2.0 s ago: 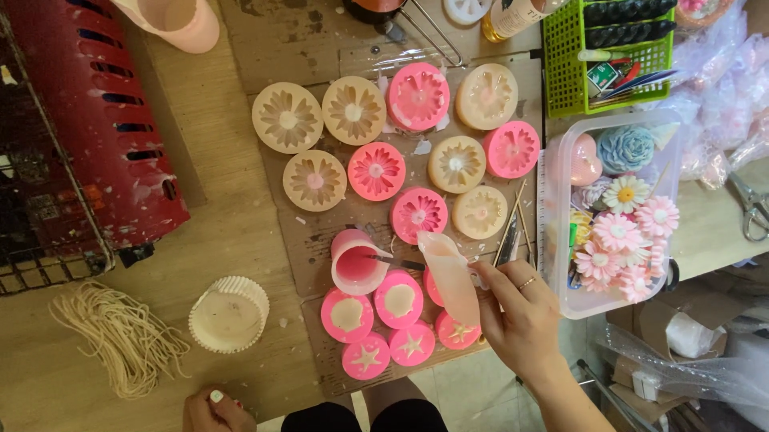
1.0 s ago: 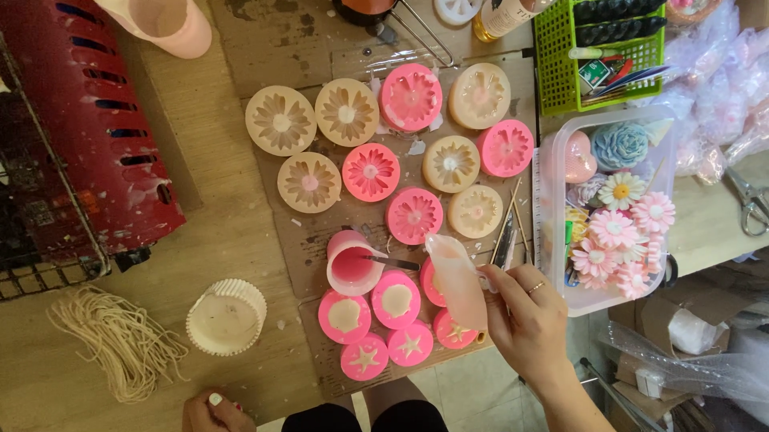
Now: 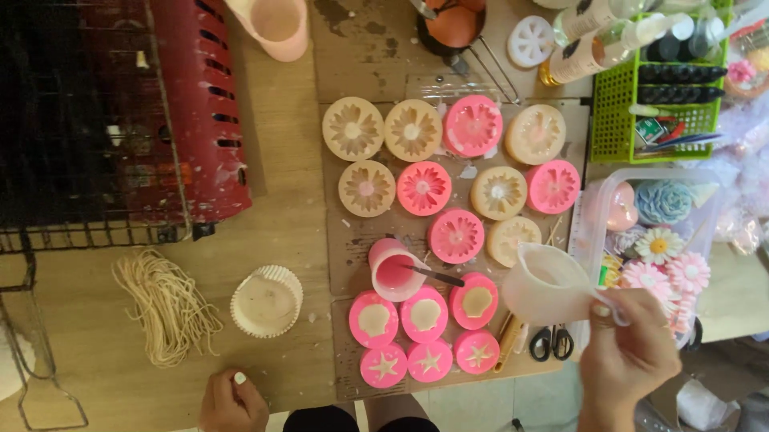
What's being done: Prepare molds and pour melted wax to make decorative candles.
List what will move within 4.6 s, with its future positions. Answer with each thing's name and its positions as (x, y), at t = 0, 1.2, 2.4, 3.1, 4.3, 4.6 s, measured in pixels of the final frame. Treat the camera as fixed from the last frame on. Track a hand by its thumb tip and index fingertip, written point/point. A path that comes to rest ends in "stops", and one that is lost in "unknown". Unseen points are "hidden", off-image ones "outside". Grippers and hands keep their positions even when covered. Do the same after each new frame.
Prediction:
translucent plastic pouring jug: (547, 286) (434, 213) (435, 213) (499, 208) (517, 227) (466, 209)
left hand: (237, 375)/(240, 375) (250, 378)/(254, 371) (249, 376)/(254, 374) (261, 381)/(261, 373) stops
right hand: (598, 298)/(599, 299) (470, 222)/(446, 206) (470, 232)/(447, 205) (554, 206)/(546, 202) (569, 225)/(554, 225) (504, 210)/(479, 199)

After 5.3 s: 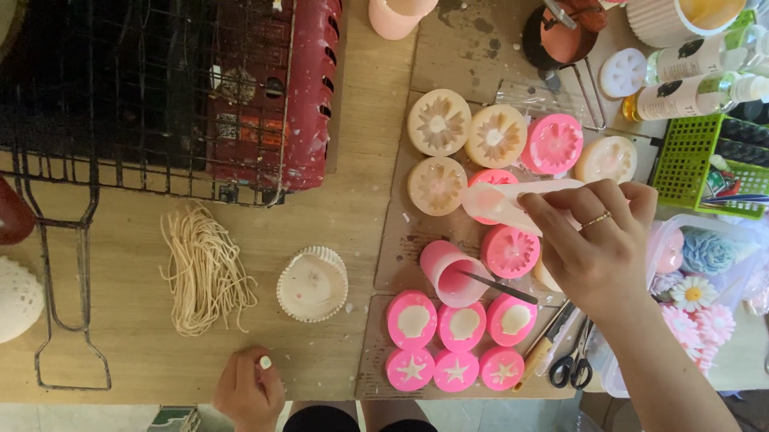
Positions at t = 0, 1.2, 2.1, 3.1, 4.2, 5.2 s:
translucent plastic pouring jug: (511, 203) (593, 219) (315, 268) (325, 264) stops
black saucepan with brown handle: hidden outside outside outside (432, 296) (403, 303)
left hand: (262, 356)/(265, 354) (270, 333)/(265, 329) (169, 420)/(173, 408) outside (152, 385)/(154, 374) (148, 390)/(153, 380)
right hand: (548, 221)/(528, 196) (667, 242)/(675, 228) (334, 311)/(348, 302) (47, 124)/(93, 151) (400, 378)/(418, 383) (387, 387)/(410, 395)

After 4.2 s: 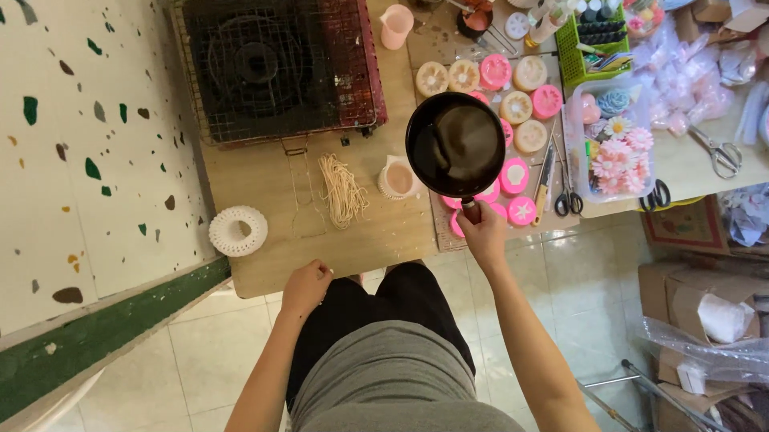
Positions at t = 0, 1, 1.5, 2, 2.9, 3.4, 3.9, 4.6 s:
translucent plastic pouring jug: (399, 178) (399, 178) (399, 178) (399, 178) (392, 171) (505, 171) (526, 106) (501, 103)
black saucepan with brown handle: (455, 144) (444, 148) (442, 118) (276, 57) (273, 68) stops
left hand: (330, 271)/(326, 274) (328, 276)/(325, 279) (330, 276)/(325, 276) (341, 286)/(338, 284) (365, 220)/(362, 221) (338, 214)/(334, 216) (333, 221)/(331, 225) (334, 226)/(333, 231)
right hand: (459, 212)/(470, 214) (454, 214)/(467, 213) (444, 197)/(445, 201) (294, 122)/(305, 134) (402, 182)/(407, 178) (522, 177)/(534, 176) (543, 93)/(552, 91) (511, 98)/(517, 90)

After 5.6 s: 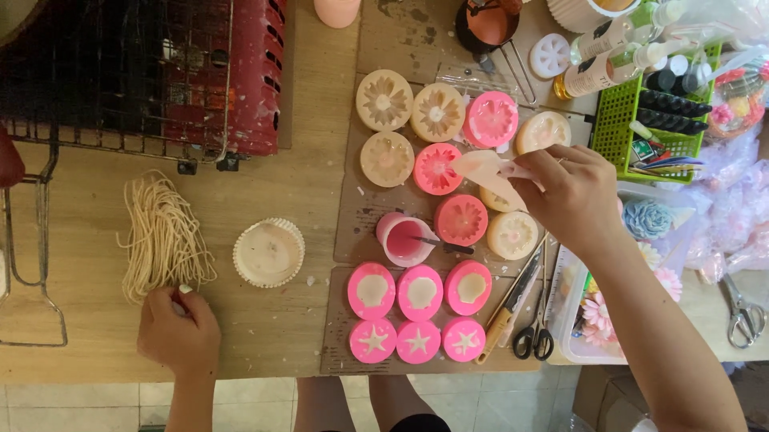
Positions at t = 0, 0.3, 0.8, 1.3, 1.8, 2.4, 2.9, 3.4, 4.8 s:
translucent plastic pouring jug: (493, 175) (494, 171) (494, 175) (493, 174) (493, 172) (494, 173) (524, 184) (279, 258) (275, 246)
thin dark metal stirrer: (445, 245) (445, 245) (445, 245) (445, 245) (445, 245) (445, 245) (445, 245) (445, 245) (398, 254)
left hand: (182, 289)/(179, 296) (181, 290)/(178, 297) (180, 290)/(177, 297) (180, 290)/(177, 298) (180, 290)/(178, 298) (184, 288)/(179, 295) (185, 292)/(179, 297) (191, 284)/(184, 289) (197, 275)/(188, 284)
right hand: (509, 174)/(517, 169) (513, 171)/(521, 166) (514, 175)/(517, 168) (513, 176)/(516, 169) (514, 176)/(516, 168) (515, 176)/(519, 170) (541, 187)/(562, 182) (294, 279)/(310, 271) (408, 250)/(409, 240)

